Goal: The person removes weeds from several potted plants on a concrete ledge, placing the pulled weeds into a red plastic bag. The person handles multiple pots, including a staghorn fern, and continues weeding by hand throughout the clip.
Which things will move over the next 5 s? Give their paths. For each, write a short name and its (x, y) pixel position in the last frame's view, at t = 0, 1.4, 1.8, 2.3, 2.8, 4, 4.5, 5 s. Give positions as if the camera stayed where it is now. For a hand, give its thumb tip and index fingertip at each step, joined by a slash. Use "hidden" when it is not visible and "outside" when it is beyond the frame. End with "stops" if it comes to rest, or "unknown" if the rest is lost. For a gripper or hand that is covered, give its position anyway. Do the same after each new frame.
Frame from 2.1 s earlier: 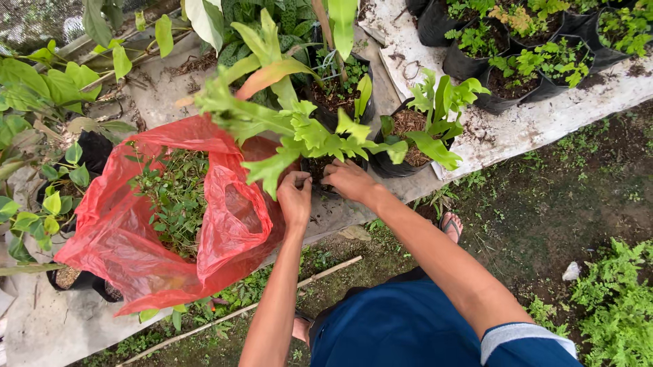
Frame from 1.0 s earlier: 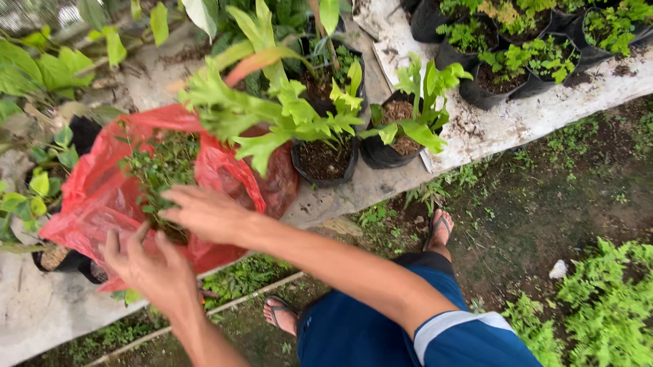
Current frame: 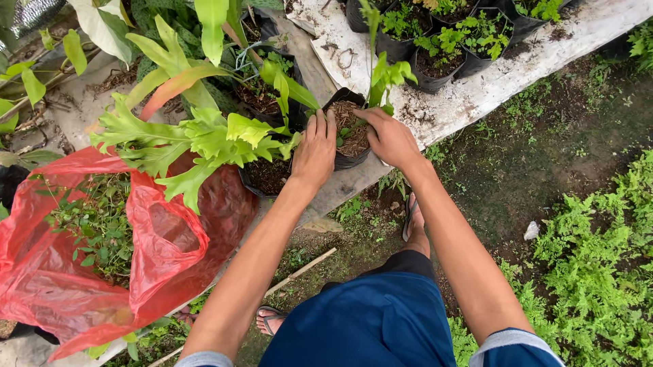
small fern in black polybag: (349, 127) (346, 135) (346, 135) (346, 135) (348, 145) (352, 144) (350, 101) (363, 56)
small green weed sprig: (344, 134) (366, 176) (311, 202) hidden hidden hidden hidden hidden
left hand: (323, 148)/(328, 115) (355, 188)/(352, 172) (304, 206)/(304, 199) (89, 302)/(71, 296) (163, 257)/(160, 243) (268, 249)/(266, 238) (261, 253)/(257, 246) (279, 251)/(278, 243)
right hand: (369, 131)/(356, 111) (371, 181)/(367, 178) (322, 207)/(313, 195) (337, 165)/(337, 150) (368, 143)/(389, 142) (369, 163)/(371, 146) (382, 131)/(378, 122) (381, 68)/(375, 53)

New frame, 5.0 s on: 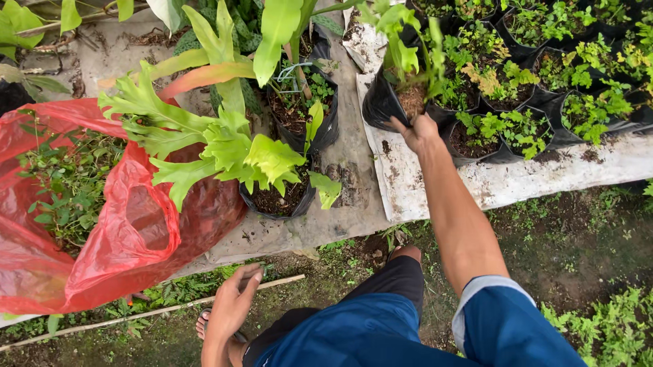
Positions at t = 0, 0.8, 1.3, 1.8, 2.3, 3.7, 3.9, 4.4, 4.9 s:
small fern in black polybag: (399, 100) (369, 101) (365, 107) (365, 107) (365, 107) (365, 107) (365, 107) (365, 107) hidden
staghorn fern in black polybag: (278, 186) (278, 186) (279, 192) (277, 194) (370, 181) stops
staked long-leaf plant in black polybag: (302, 107) (302, 107) (302, 107) (302, 107) (302, 107) (296, 122) (299, 115) (278, 149) (275, 156)
left hand: (259, 277)/(259, 266) (262, 231)/(253, 224) (254, 210)/(258, 206) (254, 215)/(254, 206) (333, 207)/(332, 203) (297, 138)/(287, 148) (290, 133)/(284, 139) (252, 159)/(263, 163) (266, 171)/(275, 185)
right hand: (413, 117)/(410, 100) (390, 125)/(383, 117) (310, 189)/(317, 182) (315, 186)/(315, 182) (396, 177)/(387, 166) (381, 127)/(377, 115) (370, 125)/(367, 111) (364, 123)/(367, 113) (354, 134)/(345, 130)

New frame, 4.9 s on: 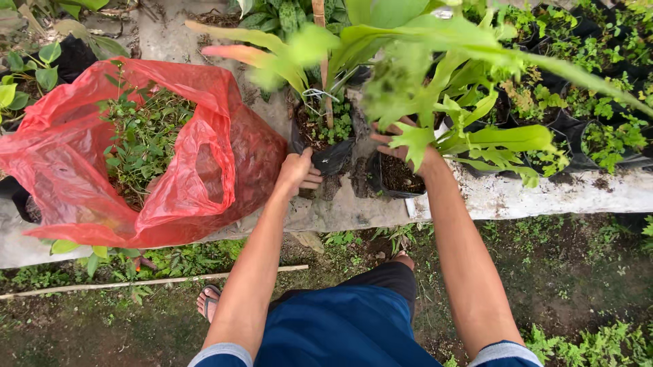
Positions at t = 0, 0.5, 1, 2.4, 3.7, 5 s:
staked long-leaf plant in black polybag: (324, 133) (313, 145) stops
left hand: (307, 149)/(310, 165) (279, 144)/(287, 152) (289, 146)/(295, 151) (315, 171)/(321, 167) (352, 140)/(361, 138) (342, 128)/(352, 113)
right hand: (401, 120)/(389, 117) (392, 136)/(387, 128) (348, 149)/(361, 137) (324, 149)/(337, 134) (411, 106)/(402, 99) (354, 116)/(357, 104)

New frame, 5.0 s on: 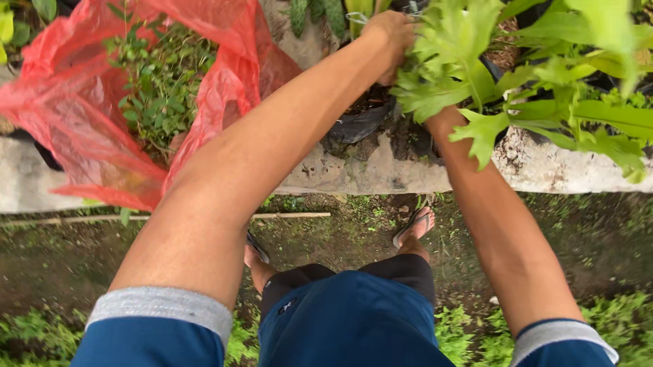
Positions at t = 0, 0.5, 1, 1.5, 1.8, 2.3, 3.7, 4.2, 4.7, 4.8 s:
left hand: (382, 78)/(396, 60) (454, 99)/(463, 78) (534, 57)/(522, 60) (537, 44)/(528, 60) (531, 35)/(522, 45) (416, 67)/(421, 46) (344, 63)/(346, 63) (316, 71)/(316, 68) (314, 87)/(321, 77) (314, 84)/(319, 73)
right hand: (398, 64)/(403, 46) (389, 66)/(393, 50) (443, 36)/(455, 23) (381, 69)/(385, 53) (376, 61)/(382, 45) (354, 65)/(365, 49) (381, 98)/(385, 93) (370, 80)/(371, 64) (374, 82)/(379, 77) (373, 83)/(374, 71)

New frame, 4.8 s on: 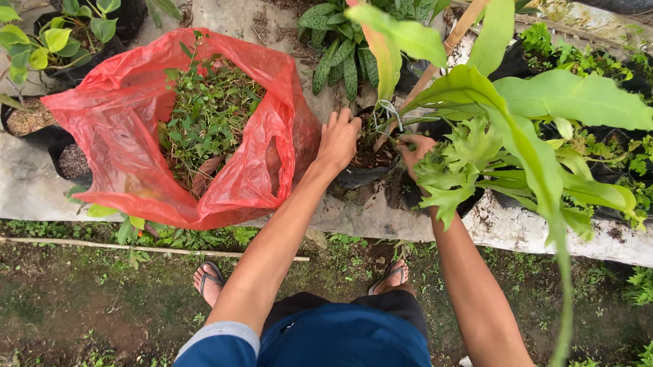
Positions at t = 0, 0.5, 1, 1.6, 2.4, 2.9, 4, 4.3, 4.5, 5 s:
staghorn fern in black polybag: (445, 186) (445, 186) (445, 186) (445, 186) (445, 186) (445, 186) (458, 175) (455, 164) (454, 163) (444, 157)
staked long-leaf plant in black polybag: (369, 149) (369, 149) (369, 149) (369, 149) (369, 149) (369, 149) (376, 125) (371, 93) (361, 62) (358, 78)
handful of leafy weeds: hidden (366, 132) (352, 150) (349, 165) (350, 177) hidden hidden hidden hidden hidden
left hand: (349, 139)/(356, 130) (349, 147)/(347, 141) (348, 157)/(346, 152) (346, 171)/(343, 166) (339, 184)/(337, 181) (119, 126)/(77, 96) (356, 145)/(362, 141) (356, 111)/(365, 107) (353, 93)/(362, 87) (342, 97)/(344, 100)
right hand: (399, 145)/(401, 135) (407, 132)/(410, 124) (416, 127)/(421, 122) (409, 132)/(414, 128) (357, 182)/(352, 179) (171, 131)/(159, 92) (457, 199)/(463, 183) (451, 195)/(462, 177) (450, 194)/(462, 175) (447, 190)/(454, 171)

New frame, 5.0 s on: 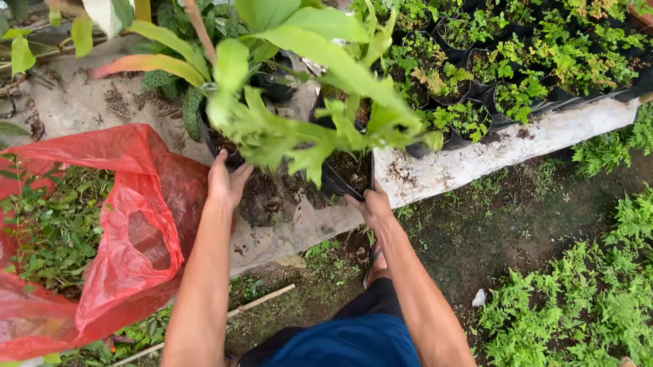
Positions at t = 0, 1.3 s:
staghorn fern in black polybag: (345, 166) (321, 157)
staked long-leaf plant in black polybag: (233, 131) (258, 145)
left hand: (223, 153)/(232, 153) outside/(138, 341)
right hand: (363, 193)/(365, 173) (340, 193)/(349, 181)

